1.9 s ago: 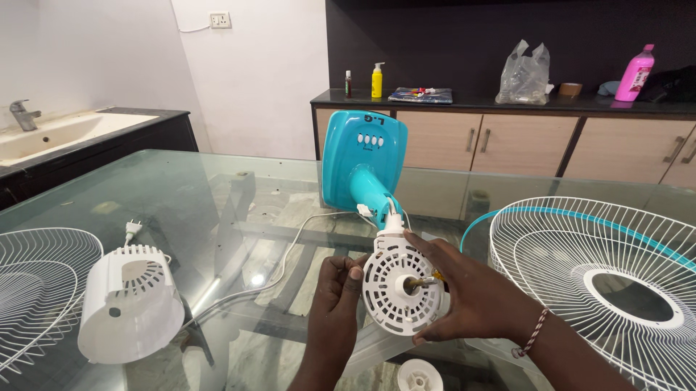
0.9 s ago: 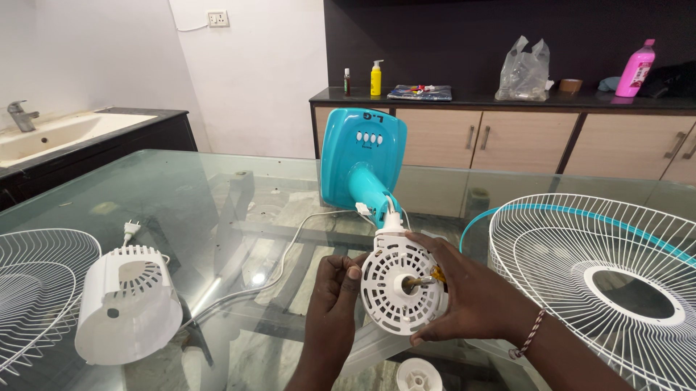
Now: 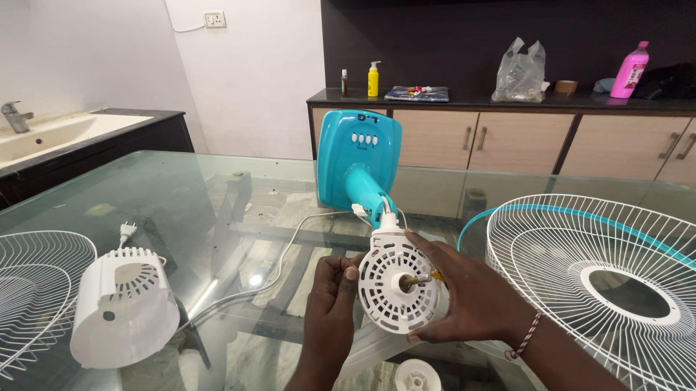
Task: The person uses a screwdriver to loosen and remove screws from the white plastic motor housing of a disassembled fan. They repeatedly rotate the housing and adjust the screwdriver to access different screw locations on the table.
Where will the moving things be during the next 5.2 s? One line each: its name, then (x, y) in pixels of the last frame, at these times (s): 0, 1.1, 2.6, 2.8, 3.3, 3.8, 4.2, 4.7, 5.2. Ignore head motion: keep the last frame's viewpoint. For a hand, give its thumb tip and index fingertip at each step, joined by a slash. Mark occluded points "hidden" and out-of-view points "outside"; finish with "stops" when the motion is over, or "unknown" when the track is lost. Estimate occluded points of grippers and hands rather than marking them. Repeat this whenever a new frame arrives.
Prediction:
yellow-handled screwdriver: (437, 276) (442, 290) stops
left hand: (352, 269)/(358, 272) (349, 269)/(355, 269) (363, 266)/(365, 259) (358, 269)/(361, 257) (369, 269)/(370, 248) (385, 278)/(384, 264) (374, 290)/(378, 278) (375, 280)/(378, 277) (382, 281)/(385, 268)
right hand: (417, 344)/(409, 230) (415, 338)/(418, 251) stops

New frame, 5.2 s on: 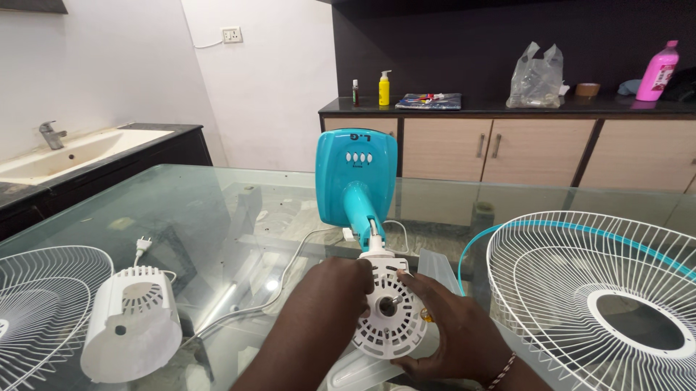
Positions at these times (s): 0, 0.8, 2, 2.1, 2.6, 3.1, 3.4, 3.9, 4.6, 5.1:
teal fan body with white motor housing: (364, 227) (363, 230) (361, 229) (360, 229) (361, 230) (364, 229) (358, 229) (356, 233) stops
yellow-handled screwdriver: (426, 315) (424, 316) (423, 312) (423, 313) (424, 314) (429, 313) (425, 314) (431, 326) (458, 313) (384, 313)
left hand: (364, 305)/(367, 292) (366, 309)/(363, 286) (360, 301)/(362, 275) (359, 301)/(363, 275) (361, 303)/(364, 277) (364, 302)/(362, 270) (362, 303)/(364, 268) (362, 303)/(364, 272) stops
right hand: (398, 363)/(402, 275) (397, 364)/(401, 274) (398, 361)/(401, 272) (397, 360)/(400, 272) (397, 362)/(400, 272) (403, 362)/(403, 273) (393, 361)/(397, 270) (396, 369)/(413, 271) (482, 307)/(488, 274) (393, 315)/(400, 283)

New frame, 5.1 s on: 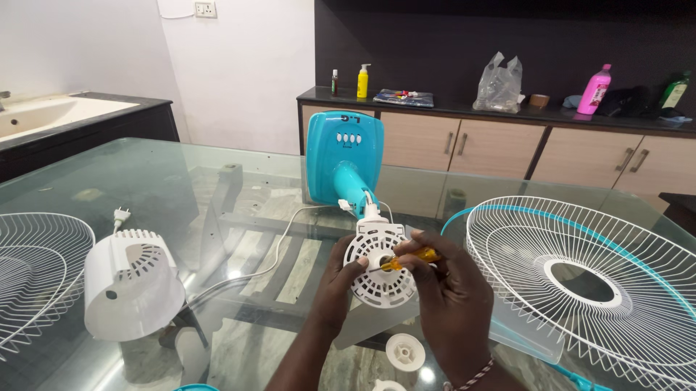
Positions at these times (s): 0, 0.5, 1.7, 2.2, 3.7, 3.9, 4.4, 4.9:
yellow-handled screwdriver: (402, 261) (391, 257) (376, 250) (372, 247) (376, 256) (376, 251) (379, 251) (382, 250)
left hand: (363, 261)/(365, 237) (360, 260)/(363, 236) (347, 249)/(361, 235) (349, 249)/(361, 233) (352, 251)/(366, 238) stops
right hand: (410, 262)/(417, 236) (393, 258)/(400, 234) (385, 257)/(379, 235) (362, 265)/(370, 244) (368, 273)/(383, 256) (362, 264)/(375, 250) (366, 265)/(373, 250) (380, 257)/(389, 245)

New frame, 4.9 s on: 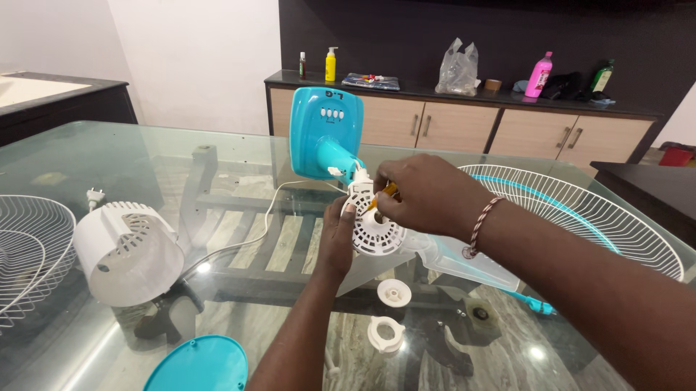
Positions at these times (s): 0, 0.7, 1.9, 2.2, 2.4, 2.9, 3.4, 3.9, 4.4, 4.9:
right hand: (381, 199)/(386, 192) (383, 207)/(388, 199) (377, 222)/(381, 196) (374, 204)/(393, 202) (380, 220)/(377, 197) (358, 197)/(389, 206) (367, 210)/(379, 205) (357, 193)/(385, 207) (375, 223)/(375, 202) (361, 213)/(383, 207)

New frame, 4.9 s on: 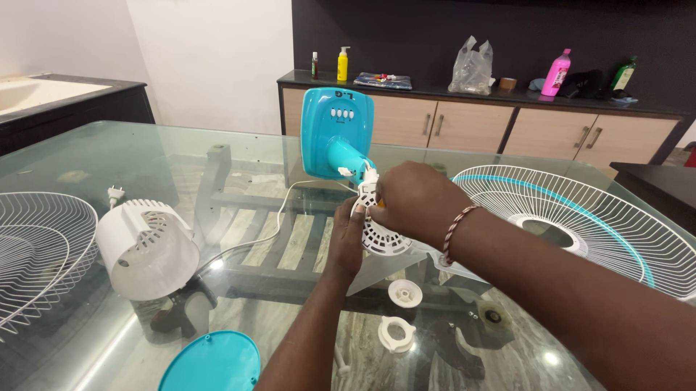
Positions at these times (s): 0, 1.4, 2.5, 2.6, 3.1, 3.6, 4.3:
yellow-handled screwdriver: (381, 202) (383, 208) (383, 213) (383, 213) (395, 199) (408, 185) (444, 260)
right hand: (373, 214)/(394, 209) (389, 210)/(384, 203) (382, 211)/(407, 215) (390, 220)/(390, 199) (388, 213)/(403, 210) (406, 190)/(421, 185) (454, 270)/(455, 258)

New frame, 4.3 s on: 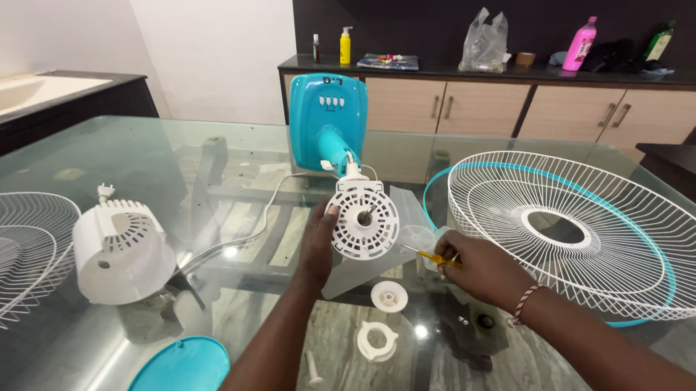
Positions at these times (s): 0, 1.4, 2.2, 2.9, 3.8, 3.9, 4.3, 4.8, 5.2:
yellow-handled screwdriver: (434, 257) (436, 299) stops
right hand: (443, 270)/(445, 256) outside outside (413, 204)/(412, 204) (400, 204)/(401, 198) (396, 206)/(398, 201) (394, 205)/(394, 199) (394, 208)/(399, 200) (392, 213)/(393, 197)

